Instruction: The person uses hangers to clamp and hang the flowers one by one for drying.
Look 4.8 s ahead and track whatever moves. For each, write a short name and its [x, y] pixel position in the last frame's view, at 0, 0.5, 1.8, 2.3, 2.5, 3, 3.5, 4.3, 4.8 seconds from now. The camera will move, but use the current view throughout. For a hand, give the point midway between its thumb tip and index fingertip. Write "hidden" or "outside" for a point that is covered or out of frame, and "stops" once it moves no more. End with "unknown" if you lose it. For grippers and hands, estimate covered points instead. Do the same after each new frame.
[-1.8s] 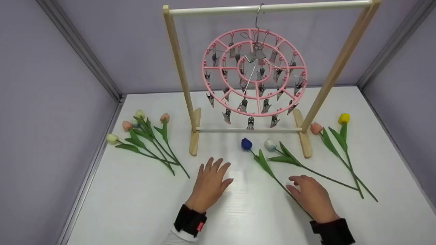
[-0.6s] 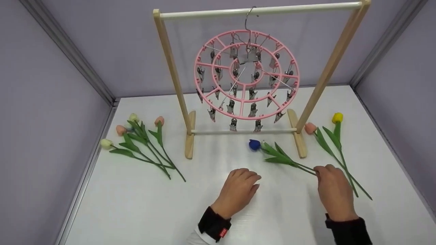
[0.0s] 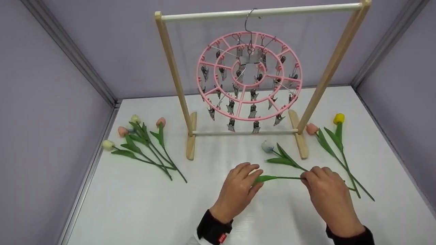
dark blue tulip: [271, 178] [255, 179] [254, 181] [253, 182] [252, 183] [243, 173] [244, 169] [245, 163] [246, 152]
left hand: [264, 177] [258, 178] [257, 181] [253, 172] [252, 172] [243, 165] [245, 160] [246, 152] [247, 138]
right hand: [302, 177] [290, 171] [253, 184] [254, 184] [253, 185] [274, 148] [284, 107] [279, 121] [270, 124]

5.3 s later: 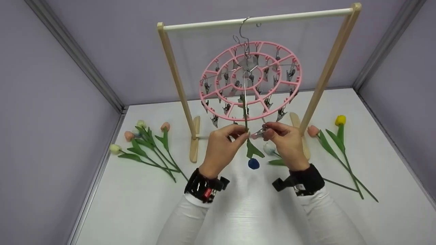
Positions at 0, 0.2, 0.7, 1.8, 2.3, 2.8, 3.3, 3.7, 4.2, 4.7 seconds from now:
dark blue tulip: [249, 144] [251, 143] [254, 143] [255, 145] [252, 145] [253, 144] [254, 139] [254, 136] [259, 135] [259, 135]
left hand: [249, 132] [251, 131] [254, 131] [256, 131] [256, 131] [255, 131] [254, 132] [252, 132] [245, 141] [235, 173]
right hand: [264, 126] [264, 126] [265, 126] [265, 128] [262, 127] [269, 129] [277, 143] [278, 150] [290, 157] [310, 166]

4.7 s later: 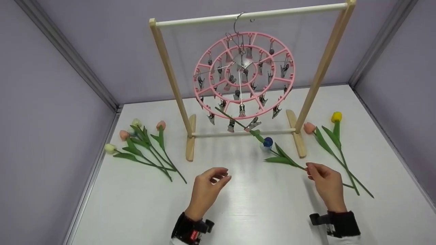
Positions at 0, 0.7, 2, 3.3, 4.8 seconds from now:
pale blue tulip: [294, 164] [288, 163] [261, 178] [238, 186] [236, 179]
left hand: [231, 172] [242, 194] [249, 193] [251, 185] [252, 178]
right hand: [307, 163] [311, 173] [296, 185] [266, 187] [275, 159]

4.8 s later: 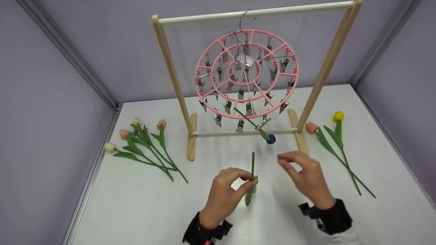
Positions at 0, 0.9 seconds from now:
pale blue tulip: [253, 183] [244, 167]
left hand: [256, 179] [249, 158]
right hand: [278, 158] [278, 107]

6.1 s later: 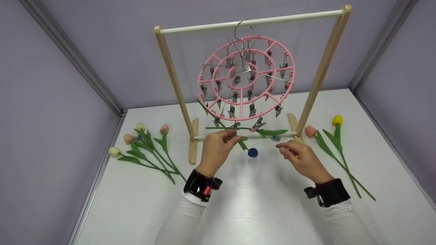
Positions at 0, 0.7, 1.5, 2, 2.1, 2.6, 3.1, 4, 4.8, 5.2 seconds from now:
yellow tulip: [341, 152] [341, 152] [341, 152] [341, 152] [338, 150] [341, 150] [348, 140] [346, 163] [286, 171] [267, 173]
left hand: [240, 135] [230, 171] [250, 199] [258, 208] [258, 209] [258, 211] [253, 202] [250, 189] [281, 177] [280, 174]
right hand: [277, 148] [299, 164] [347, 166] [344, 163] [344, 164] [348, 163] [359, 157] [378, 165] [312, 164] [295, 161]

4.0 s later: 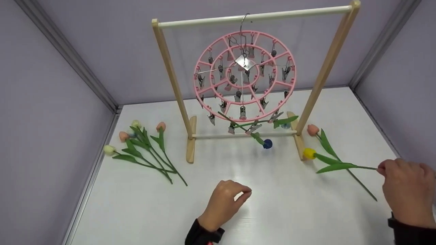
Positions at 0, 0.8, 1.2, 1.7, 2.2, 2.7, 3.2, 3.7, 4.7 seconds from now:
yellow tulip: [352, 166] [293, 176] [275, 178] [270, 172] [264, 177] [258, 178] [251, 175] [240, 170] [232, 156]
left hand: [251, 190] [283, 178] [283, 175] [274, 169] [266, 168] [261, 168] [253, 168] [242, 163] [235, 146]
right hand: [380, 167] [316, 165] [299, 163] [285, 165] [270, 174] [258, 174] [252, 171] [249, 136] [240, 137]

